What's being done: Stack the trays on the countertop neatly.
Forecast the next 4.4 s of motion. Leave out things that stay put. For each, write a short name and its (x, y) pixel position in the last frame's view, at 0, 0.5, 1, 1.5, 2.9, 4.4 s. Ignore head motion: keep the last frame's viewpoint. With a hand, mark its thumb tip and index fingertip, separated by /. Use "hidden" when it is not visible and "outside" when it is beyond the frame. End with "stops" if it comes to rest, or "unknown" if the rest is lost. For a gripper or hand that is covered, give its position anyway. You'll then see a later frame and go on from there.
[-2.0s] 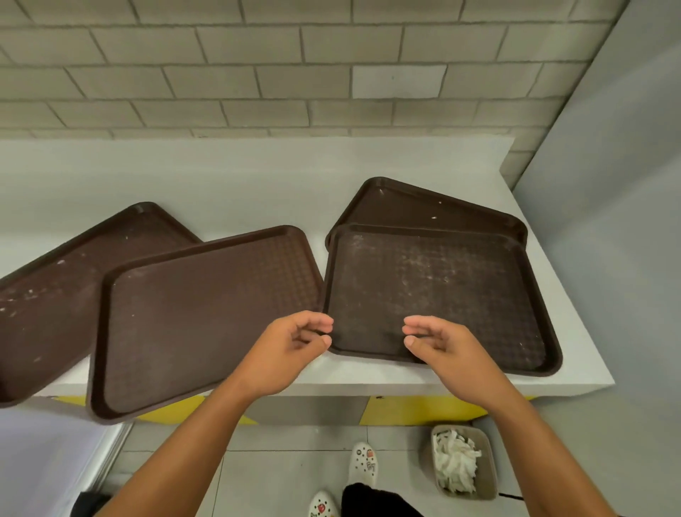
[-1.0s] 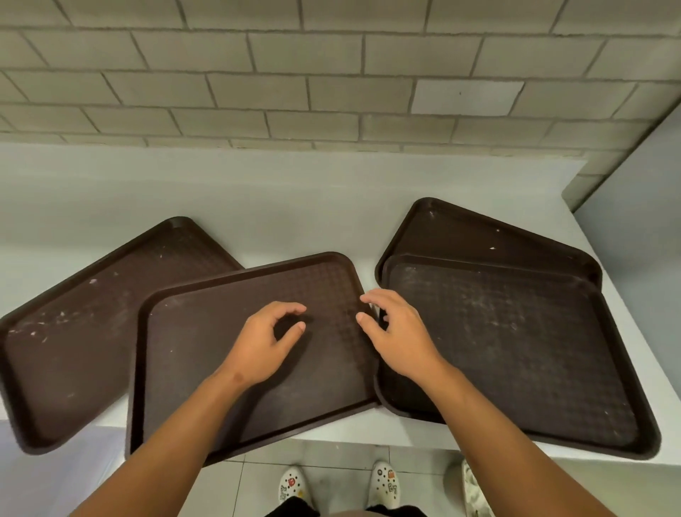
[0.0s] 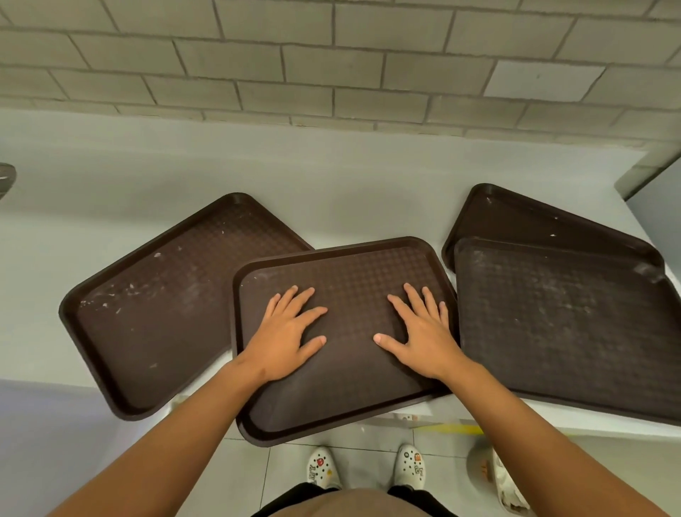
brown plastic tray: (343, 334) (350, 331) (356, 332) (356, 331) (360, 330) (345, 337)
brown plastic tray with white stains: (179, 296) (179, 296) (179, 296) (179, 296) (169, 257) (171, 244)
left hand: (325, 334)/(326, 304) (313, 324)/(315, 296) (275, 327)/(261, 285) (234, 343)/(213, 287) (210, 298)/(208, 290) (312, 351)/(298, 306)
right hand: (377, 334)/(391, 293) (397, 338)/(405, 299) (395, 328)/(404, 294) (300, 275)/(304, 250) (312, 266)/(312, 250) (407, 346)/(425, 314)

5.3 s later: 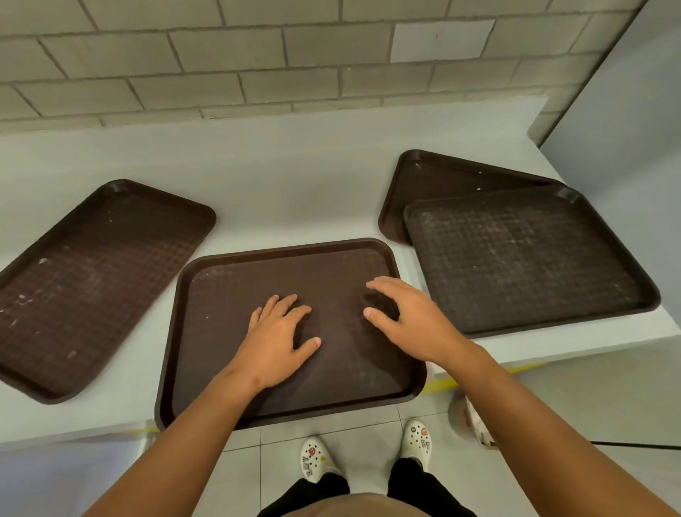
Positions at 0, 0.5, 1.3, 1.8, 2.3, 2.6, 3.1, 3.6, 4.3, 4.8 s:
brown plastic tray: (289, 328) (311, 319) (311, 319) (311, 319) (311, 319) (311, 319) (311, 319) hidden hidden hidden
dark brown scuffed plastic tray: (524, 256) (524, 256) (508, 263) (503, 263) (468, 271) (419, 278) (345, 301) (306, 320) stops
left hand: (320, 335)/(310, 301) (416, 294)/(406, 276) (448, 261)/(426, 242) (430, 263)/(428, 248) (383, 275)/(386, 257) (322, 283)/(325, 266) (234, 310)/(229, 290) (182, 337)/(180, 327) (188, 338)/(187, 327) (206, 314)/(185, 297)
right hand: (368, 308)/(368, 280) (507, 267)/(501, 244) (602, 241)/(613, 223) (614, 241)/(612, 234) (580, 243)/(581, 231) (530, 253)/(532, 239) (453, 276)/(455, 265) (409, 297)/(415, 286) (410, 298)/(415, 287) (420, 288)/(428, 273)

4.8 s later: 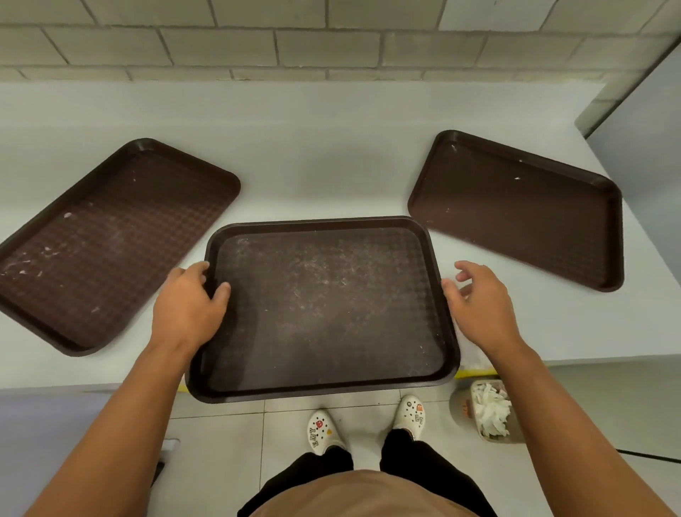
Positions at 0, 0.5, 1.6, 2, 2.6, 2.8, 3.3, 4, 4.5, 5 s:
brown plastic tray with two white specks: (518, 206) (518, 206) (521, 208) (541, 187) (467, 205) (420, 224) (345, 282) (324, 292) (324, 296) (350, 282)
left hand: (227, 283)/(207, 264) (353, 215)/(350, 205) (436, 170)/(430, 168) (444, 149)/(436, 144) (348, 177)/(345, 170) (297, 208)/(296, 200) (226, 286)/(215, 270) (207, 297)/(204, 282) (202, 305)/(207, 282) (235, 290)/(239, 262)
right hand: (447, 278)/(456, 263) (546, 236)/(553, 224) (621, 221)/(623, 219) (657, 200)/(651, 198) (596, 194)/(592, 184) (544, 207)/(539, 195) (455, 256)/(456, 241) (435, 269)/(440, 254) (437, 273)/(433, 258) (458, 263)/(454, 252)

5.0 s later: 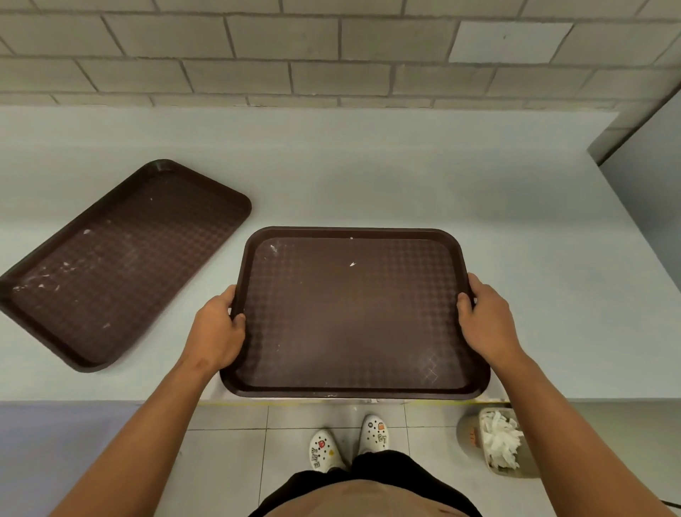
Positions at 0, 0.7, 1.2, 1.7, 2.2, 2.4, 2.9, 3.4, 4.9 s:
brown plastic tray with white stains: (122, 258) (122, 258) (122, 258) (139, 260) (145, 251) (163, 245) (250, 238) (333, 261) (353, 304)
left hand: (240, 313)/(245, 285) (193, 294)/(184, 281) (68, 309)/(50, 311) (43, 329)/(35, 336) (28, 318)/(36, 319) (37, 306)/(47, 306) (122, 273)/(129, 260) (216, 265)/(219, 253) (337, 401)/(336, 361)
right hand: (463, 292)/(460, 280) (402, 234)/(398, 222) (267, 210)/(264, 205) (237, 205)/(244, 209) (256, 198)/(257, 209) (277, 200)/(274, 210) (369, 226)/(362, 213) (462, 252)/(455, 250) (402, 397)/(396, 368)

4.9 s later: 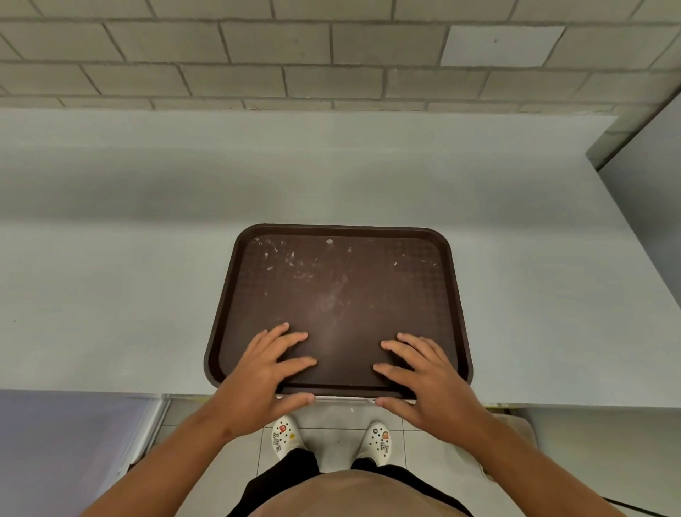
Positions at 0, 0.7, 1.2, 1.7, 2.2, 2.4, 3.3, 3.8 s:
brown plastic tray with white stains: (339, 305) (348, 260) (350, 256) (349, 253) (351, 253) (346, 253) (376, 251) (458, 248)
left hand: (313, 399)/(316, 361) (324, 335)/(326, 317) (269, 264)/(254, 240) (263, 268)/(252, 239) (282, 298)/(247, 257) (280, 306)/(254, 262) (312, 318)/(288, 253) (392, 313)/(368, 249)
right hand: (379, 398)/(376, 369) (385, 335)/(380, 315) (427, 264)/(442, 242) (438, 261)/(451, 237) (388, 299)/(410, 263) (401, 284)/(436, 256) (432, 302)/(463, 273) (512, 301)/(530, 274)

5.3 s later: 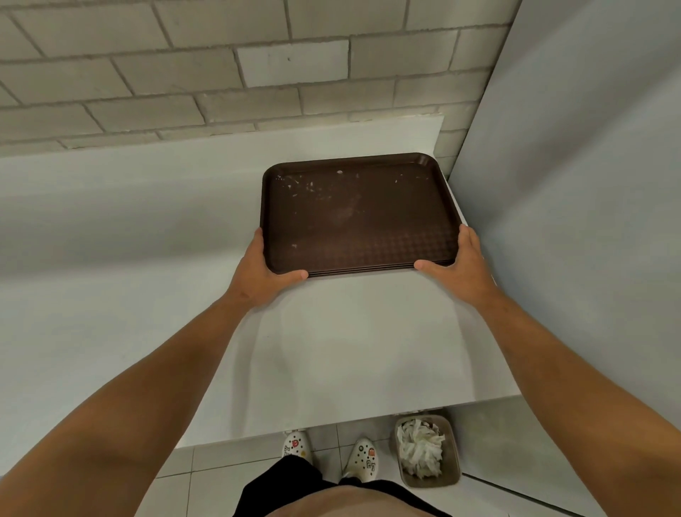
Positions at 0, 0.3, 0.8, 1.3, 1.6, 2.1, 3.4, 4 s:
brown plastic tray with white stains: (359, 213) (362, 205) (363, 201) stops
left hand: (309, 271)/(277, 223) (313, 261)/(280, 216) (315, 257)/(280, 214) (317, 254)/(282, 211) (309, 259)/(284, 223) (304, 256)/(282, 224) (309, 260)/(310, 248) (299, 264)/(297, 252)
right hand: (418, 263)/(459, 225) (419, 252)/(464, 216) (419, 248)/(463, 212) (422, 245)/(465, 209) (429, 244)/(459, 213) (431, 245)/(454, 213) (413, 248)/(409, 242) (426, 248)/(421, 242)

